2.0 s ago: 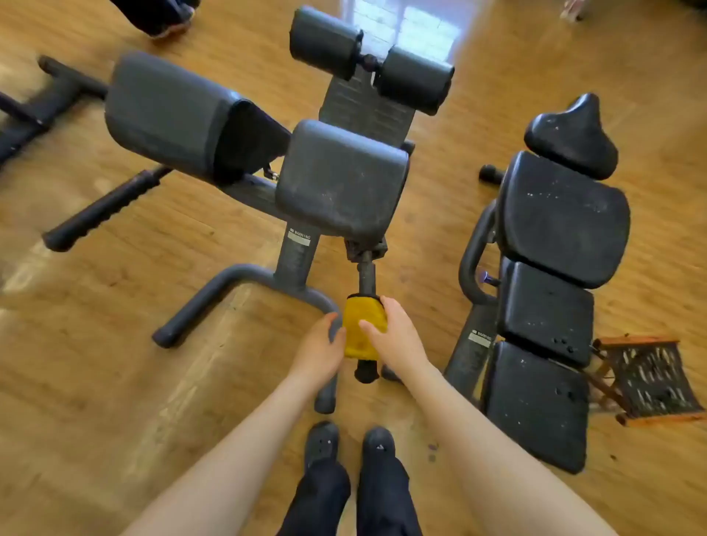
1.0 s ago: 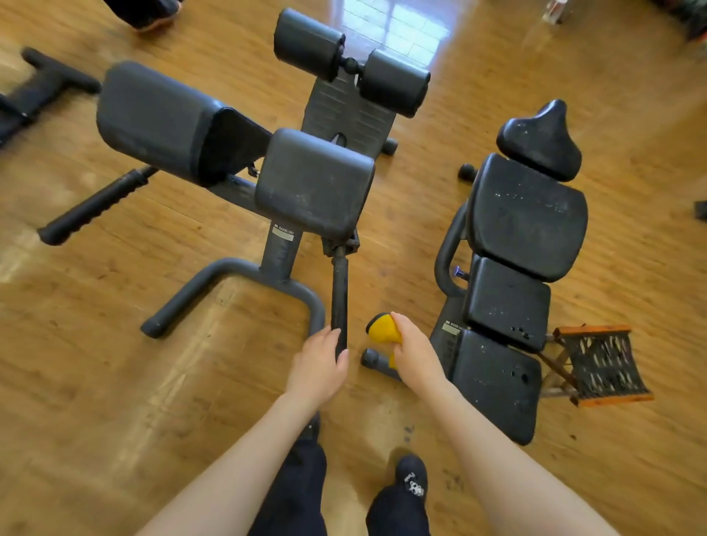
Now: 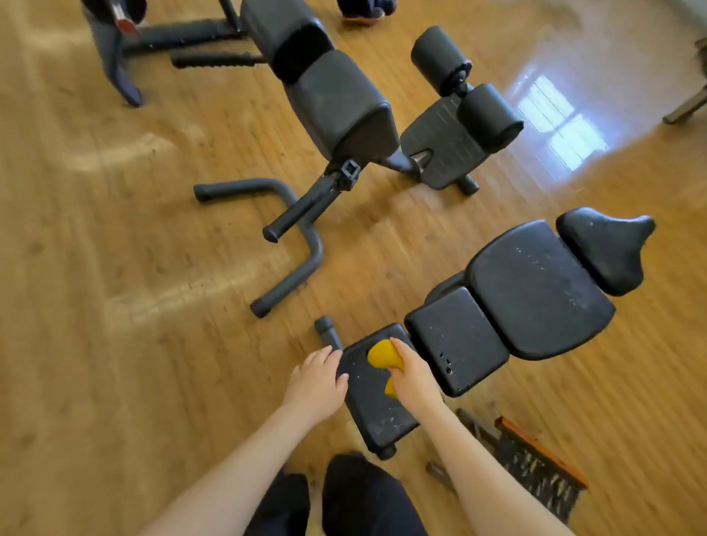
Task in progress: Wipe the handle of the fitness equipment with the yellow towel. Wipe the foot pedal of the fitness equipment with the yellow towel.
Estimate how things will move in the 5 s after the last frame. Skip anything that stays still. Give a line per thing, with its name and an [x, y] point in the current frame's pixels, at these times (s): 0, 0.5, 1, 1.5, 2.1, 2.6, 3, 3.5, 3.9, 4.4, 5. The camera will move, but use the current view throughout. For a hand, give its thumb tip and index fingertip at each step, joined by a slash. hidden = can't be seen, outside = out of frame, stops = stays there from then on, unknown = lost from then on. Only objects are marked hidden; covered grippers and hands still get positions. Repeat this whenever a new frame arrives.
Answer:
yellow towel: [386, 358] [394, 344] [386, 345] [385, 346] [386, 347] [390, 347] [423, 390] [400, 366] [420, 373] [419, 392] [384, 345]
left hand: [347, 368]/[340, 344] [395, 373]/[359, 344] [395, 375]/[358, 346] [395, 375]/[358, 346] [398, 387]/[362, 372] [415, 414]/[379, 410] [412, 415]/[377, 408] [408, 417]/[377, 409] [413, 416]/[380, 413] [416, 412]/[380, 414] [420, 417]/[385, 416]
right hand: [391, 362]/[385, 346] [402, 348]/[389, 330] [395, 346]/[377, 331] [387, 350]/[375, 335] [387, 352]/[375, 338] [393, 350]/[379, 339] [422, 389]/[412, 393] [403, 372]/[390, 360] [418, 374]/[406, 372] [421, 390]/[405, 388] [386, 347]/[374, 341]

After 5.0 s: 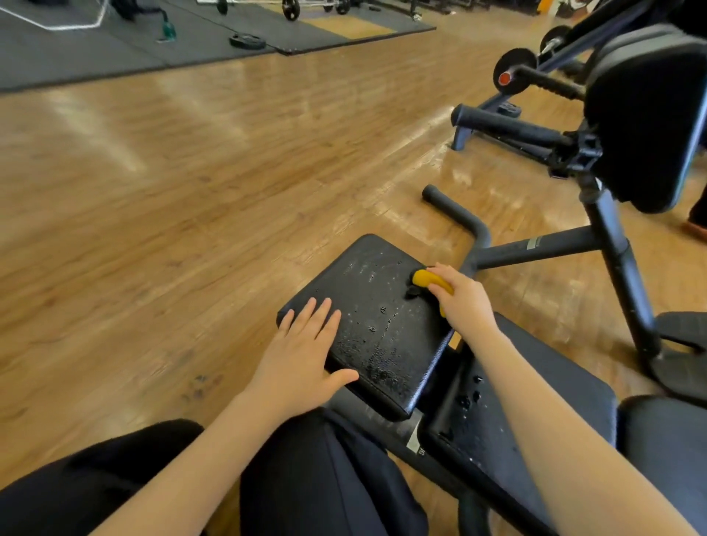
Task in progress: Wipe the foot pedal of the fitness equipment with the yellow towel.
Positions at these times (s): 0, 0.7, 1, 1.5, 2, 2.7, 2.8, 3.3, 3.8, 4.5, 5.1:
yellow towel: [430, 282] [431, 279] [390, 310] [447, 288] [375, 322] [368, 286] [337, 323] [383, 245] [324, 341] [303, 317] [357, 361]
left hand: [362, 363]/[340, 296] [358, 363]/[342, 295] [357, 362]/[340, 293] [336, 348]/[299, 284] [340, 346]/[300, 283] [338, 346]/[299, 280] [337, 347]/[297, 281] [339, 349]/[293, 280] [339, 356]/[277, 286] [339, 356]/[272, 284] [336, 372]/[286, 287]
right hand: [431, 282]/[427, 265] [435, 282]/[425, 259] [399, 312]/[387, 289] [456, 290]/[440, 272] [380, 329]/[369, 297] [373, 290]/[367, 264] [343, 322]/[328, 294] [383, 244]/[377, 228] [330, 342]/[309, 318] [316, 318]/[294, 295] [377, 368]/[349, 344]

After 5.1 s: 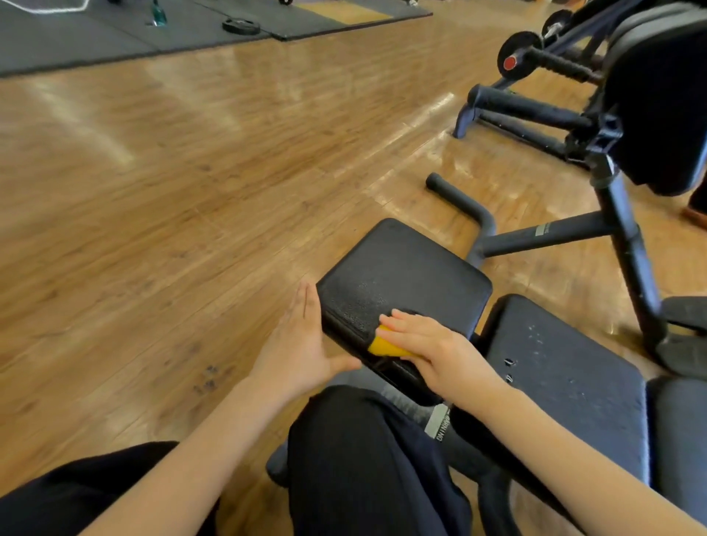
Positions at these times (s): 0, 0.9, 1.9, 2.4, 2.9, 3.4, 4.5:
yellow towel: [387, 347] [443, 318] [367, 242] [447, 287] [413, 245] [437, 211] [464, 254]
left hand: [366, 358]/[311, 273] [378, 343]/[318, 266] [380, 335]/[324, 266] stops
right hand: [407, 354]/[378, 330] [453, 324]/[431, 299] [375, 246]/[364, 223] [452, 289]/[442, 266] [422, 251]/[412, 228] [436, 210]/[432, 204] [454, 251]/[457, 260]

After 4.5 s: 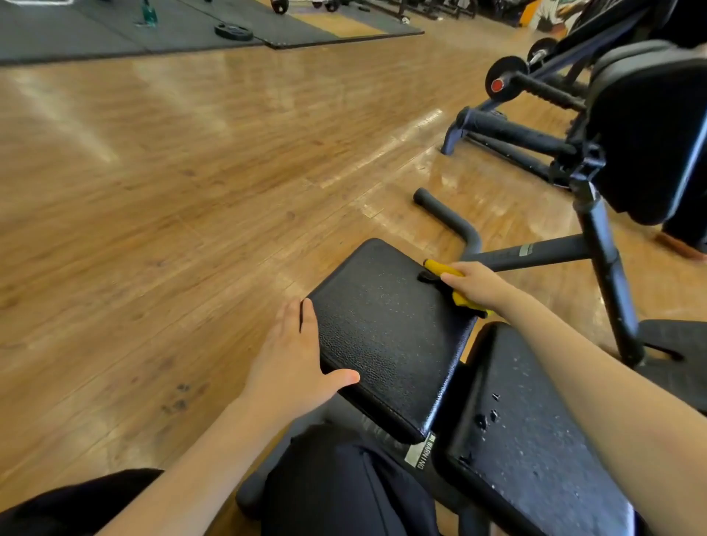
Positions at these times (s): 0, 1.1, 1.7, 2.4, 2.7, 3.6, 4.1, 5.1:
yellow towel: [450, 277] [465, 292] [461, 342] [497, 358] [431, 259] [334, 263] [306, 286] [348, 339]
left hand: [360, 363]/[308, 287] [361, 365]/[309, 289] [360, 363]/[310, 289] [351, 376]/[308, 300] [345, 372]/[290, 301] [345, 372]/[277, 300] [346, 374]/[273, 297] [348, 364]/[343, 281]
right hand: [440, 274]/[442, 283] [459, 292]/[459, 302] [455, 349]/[451, 354] [499, 330]/[489, 325] [428, 247]/[427, 247] [323, 262]/[334, 267] [294, 285]/[306, 296] [431, 326]/[428, 299]

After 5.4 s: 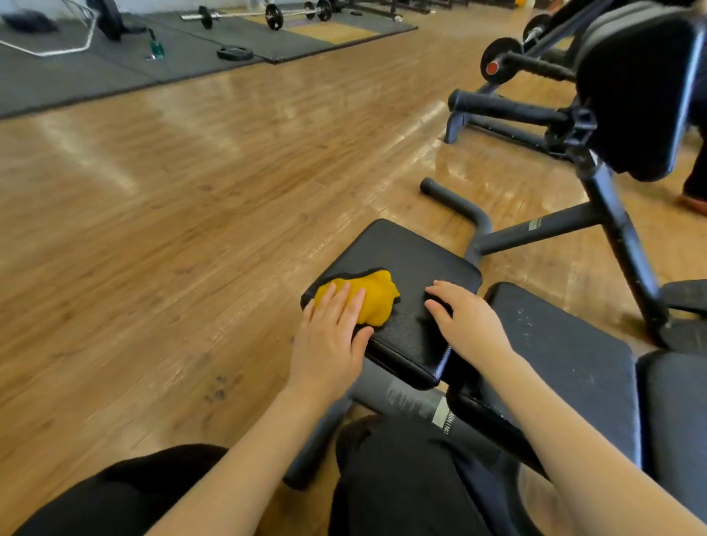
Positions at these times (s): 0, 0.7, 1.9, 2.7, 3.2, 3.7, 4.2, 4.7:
yellow towel: [362, 296] [341, 297] [355, 321] [407, 303] [375, 299] [347, 302] [420, 325] [432, 327]
left hand: [371, 326]/[361, 291] [321, 362]/[312, 273] [333, 350]/[312, 271] [338, 345]/[313, 272] [344, 346]/[314, 268] [347, 347]/[314, 270] [385, 375]/[362, 289] [408, 366]/[379, 285]
right hand: [428, 297]/[425, 281] [314, 312]/[342, 270] [348, 347]/[336, 301] [398, 311]/[392, 283] [371, 306]/[362, 275] [338, 310]/[333, 275] [409, 330]/[429, 291] [426, 352]/[421, 300]

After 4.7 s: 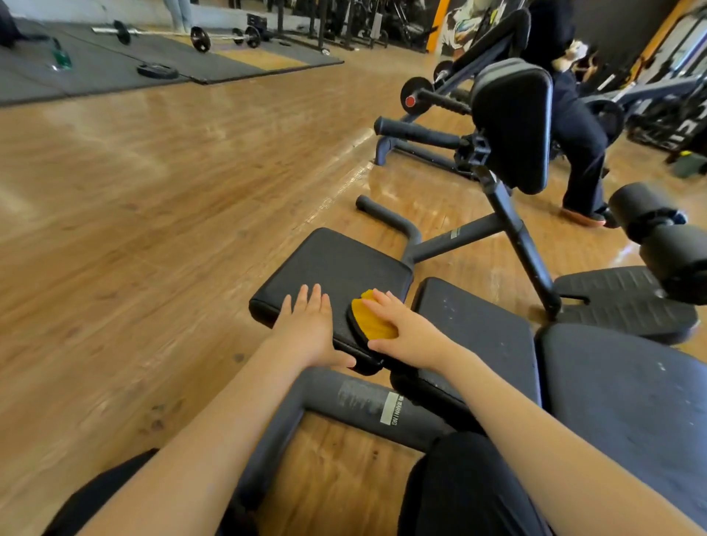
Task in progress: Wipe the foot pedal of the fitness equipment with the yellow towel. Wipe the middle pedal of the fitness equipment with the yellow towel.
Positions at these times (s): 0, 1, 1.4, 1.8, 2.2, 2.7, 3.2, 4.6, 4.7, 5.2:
yellow towel: [372, 317] [361, 319] [470, 310] [438, 282] [433, 308] [447, 379] [441, 288] [455, 301] [454, 319] [452, 393]
left hand: [354, 355]/[323, 286] [356, 351]/[332, 282] [423, 370]/[395, 307] [420, 386]/[380, 335] [424, 382]/[390, 318] [432, 391]/[398, 311] [423, 382]/[395, 308] [415, 388]/[390, 316] [417, 389]/[390, 316] [416, 386]/[395, 310]
right hand: [369, 340]/[361, 295] [370, 327]/[358, 295] [481, 317]/[464, 292] [440, 288]/[433, 269] [437, 316]/[426, 292] [456, 385]/[434, 358] [451, 300]/[437, 282] [451, 305]/[451, 287] [453, 326]/[451, 303] [453, 403]/[441, 364]

